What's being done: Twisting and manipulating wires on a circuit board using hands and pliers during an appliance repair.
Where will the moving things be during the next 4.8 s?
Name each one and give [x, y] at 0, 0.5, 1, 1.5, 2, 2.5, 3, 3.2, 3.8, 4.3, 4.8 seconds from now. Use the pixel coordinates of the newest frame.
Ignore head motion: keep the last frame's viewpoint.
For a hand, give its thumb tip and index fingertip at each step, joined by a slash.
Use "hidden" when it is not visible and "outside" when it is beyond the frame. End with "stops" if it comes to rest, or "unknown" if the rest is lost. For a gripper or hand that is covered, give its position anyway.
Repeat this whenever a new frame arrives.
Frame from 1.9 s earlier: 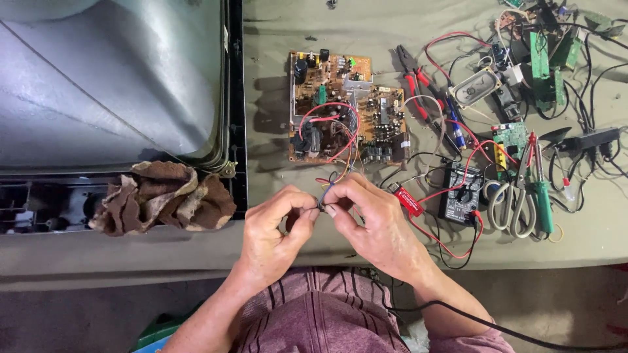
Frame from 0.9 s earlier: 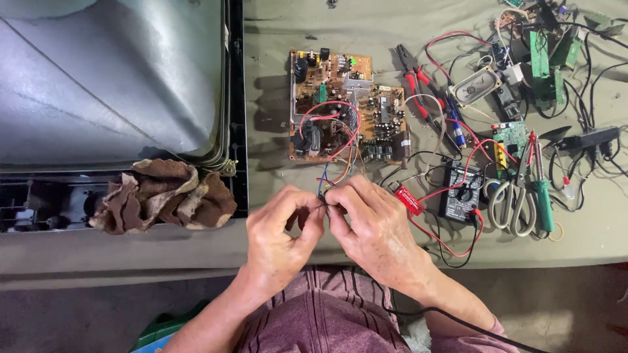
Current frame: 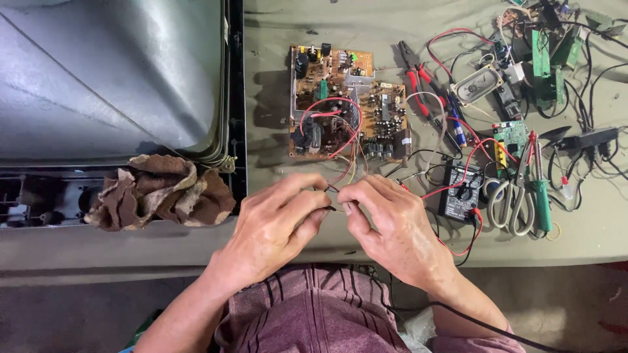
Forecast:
left hand: [319, 207]/[322, 202] [328, 200]/[330, 202] [325, 191]/[333, 196] [326, 186]/[332, 185] [326, 193]/[324, 197] [325, 193]/[323, 198] [327, 187]/[328, 193] [324, 188]/[329, 194] [330, 195]/[323, 193] [322, 193]/[320, 200] [327, 195]/[322, 196]
right hand: [355, 203]/[347, 204] [343, 195]/[343, 204] [342, 201]/[338, 205] [340, 198]/[334, 200] [338, 195]/[335, 198] [340, 196]/[333, 199] [339, 197]/[333, 200] [337, 198]/[333, 204] [337, 187]/[333, 188] [342, 190]/[337, 194] [341, 182]/[336, 186]

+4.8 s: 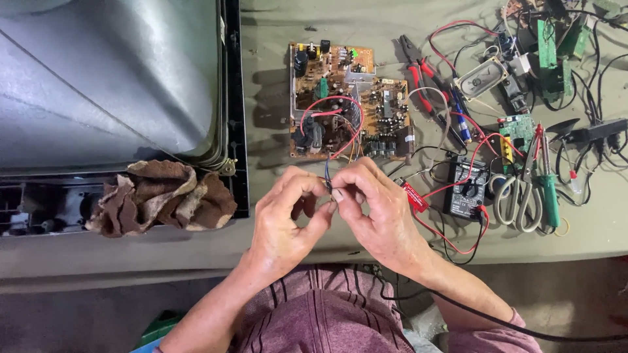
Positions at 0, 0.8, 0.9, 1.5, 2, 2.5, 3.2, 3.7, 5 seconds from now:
left hand: [328, 199]/[323, 200] [324, 212]/[321, 213] [327, 209]/[327, 210] [316, 196]/[321, 198] [320, 189]/[326, 196] [320, 188]/[326, 196] stops
right hand: [342, 186]/[336, 190] [351, 187]/[335, 187] [337, 194]/[315, 192] [342, 191]/[333, 195] [342, 183]/[336, 192] [343, 183]/[332, 186] [340, 184]/[335, 188] [342, 181]/[335, 183] [339, 186]/[332, 188]

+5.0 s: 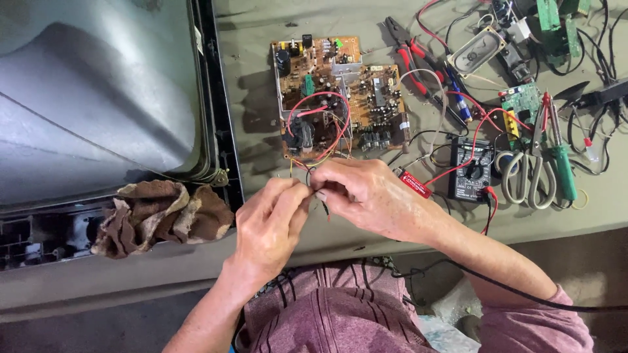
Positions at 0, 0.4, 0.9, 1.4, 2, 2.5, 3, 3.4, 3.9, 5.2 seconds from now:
left hand: [303, 189]/[306, 195] [306, 188]/[311, 197] [307, 194]/[312, 199] [303, 191]/[306, 198] [306, 200]/[312, 203] [303, 196]/[306, 203] [300, 199]/[301, 208] [306, 195]/[309, 194] [300, 191]/[305, 193] [309, 187]/[310, 194]
right hand: [325, 188]/[317, 192] [322, 187]/[315, 184] [327, 185]/[322, 193] [323, 186]/[321, 194] [330, 171]/[323, 174] [323, 188]/[319, 189] [323, 186]/[322, 190] [328, 181]/[327, 188] [330, 180]/[322, 184] [331, 175]/[326, 189]

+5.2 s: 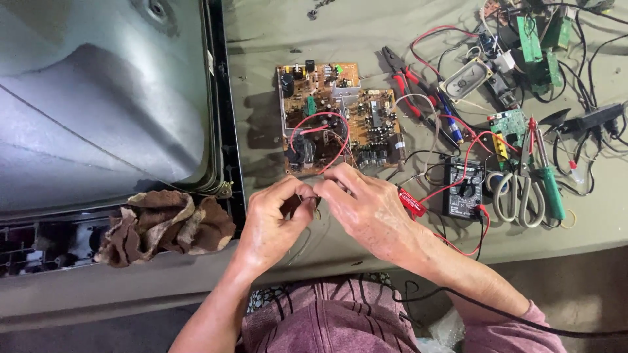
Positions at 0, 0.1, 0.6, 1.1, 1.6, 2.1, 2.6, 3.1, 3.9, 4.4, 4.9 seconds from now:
bundle of thin multicolored wires: [316, 197] [317, 196] [317, 204] [331, 215] [330, 221] [328, 223] [334, 194] [326, 168] [334, 160] [326, 165] [330, 170]
left hand: [311, 197]/[313, 204] [311, 201]/[312, 206] [309, 203]/[315, 209] [317, 213]/[325, 217] [319, 221]/[327, 223] [319, 225]/[329, 226] [334, 203]/[340, 198] [320, 178]/[329, 181] [326, 165]/[329, 164] [318, 173]/[321, 168] [322, 181]/[323, 175]
right hand: [332, 186]/[327, 199] [332, 186]/[325, 198] [330, 194]/[324, 202] [345, 220]/[323, 198] [347, 237]/[324, 184] [344, 237]/[327, 180] [342, 210]/[333, 195] [338, 178]/[323, 160] [349, 163]/[340, 154] [338, 167]/[326, 160] [343, 170]/[332, 169]

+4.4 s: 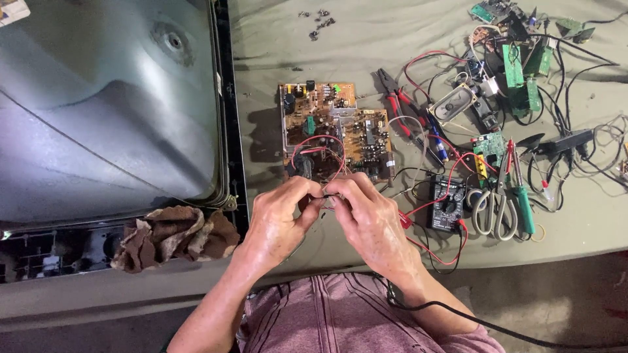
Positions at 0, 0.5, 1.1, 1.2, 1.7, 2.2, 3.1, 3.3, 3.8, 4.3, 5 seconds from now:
bundle of thin multicolored wires: [327, 195] [330, 200] [334, 198] [334, 198] [330, 204] [336, 201] [340, 200] [339, 202] [335, 201] [332, 206] [330, 200]
left hand: [320, 201]/[323, 198] [323, 207]/[324, 204] [323, 207]/[325, 208] [319, 205]/[328, 202] [320, 207]/[327, 202] [329, 204]/[329, 206] [333, 201]/[332, 207] [332, 205]/[328, 205] [323, 202]/[325, 203] [324, 209]/[327, 209] [326, 201]/[331, 202]
right hand: [337, 198]/[328, 193] [341, 200]/[332, 200] [346, 204]/[339, 204] [344, 201]/[340, 205] [345, 207]/[337, 204] [347, 201]/[342, 204] [348, 201]/[348, 202] [347, 204]/[346, 203] [348, 204]/[343, 206] [349, 205]/[339, 208] [342, 199]/[333, 194]

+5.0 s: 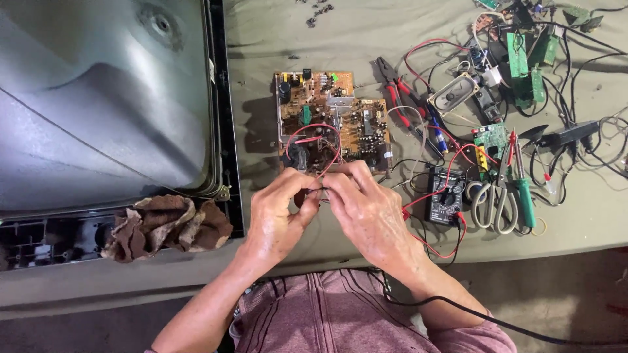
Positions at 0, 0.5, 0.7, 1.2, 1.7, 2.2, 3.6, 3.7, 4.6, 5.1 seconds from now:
bundle of thin multicolored wires: [322, 189] [316, 190] [315, 189] [315, 182] [299, 182] [304, 178] [303, 185] [302, 185] [301, 183] [298, 183]
left hand: [317, 190]/[322, 191] [309, 192]/[313, 191] [307, 189]/[314, 185] [313, 180]/[321, 173] [290, 175]/[300, 171] [302, 183]/[309, 171] [297, 206]/[298, 172] [299, 205]/[301, 172] [298, 196]/[301, 188] [301, 201]/[298, 195]
right hand: [334, 188]/[324, 183] [324, 188]/[318, 190] [324, 189]/[320, 189] [326, 187]/[323, 183] [320, 178]/[311, 178] [315, 178]/[314, 178] [312, 190]/[308, 190] [312, 188]/[309, 190] [300, 182]/[299, 183] [298, 183]/[297, 182]

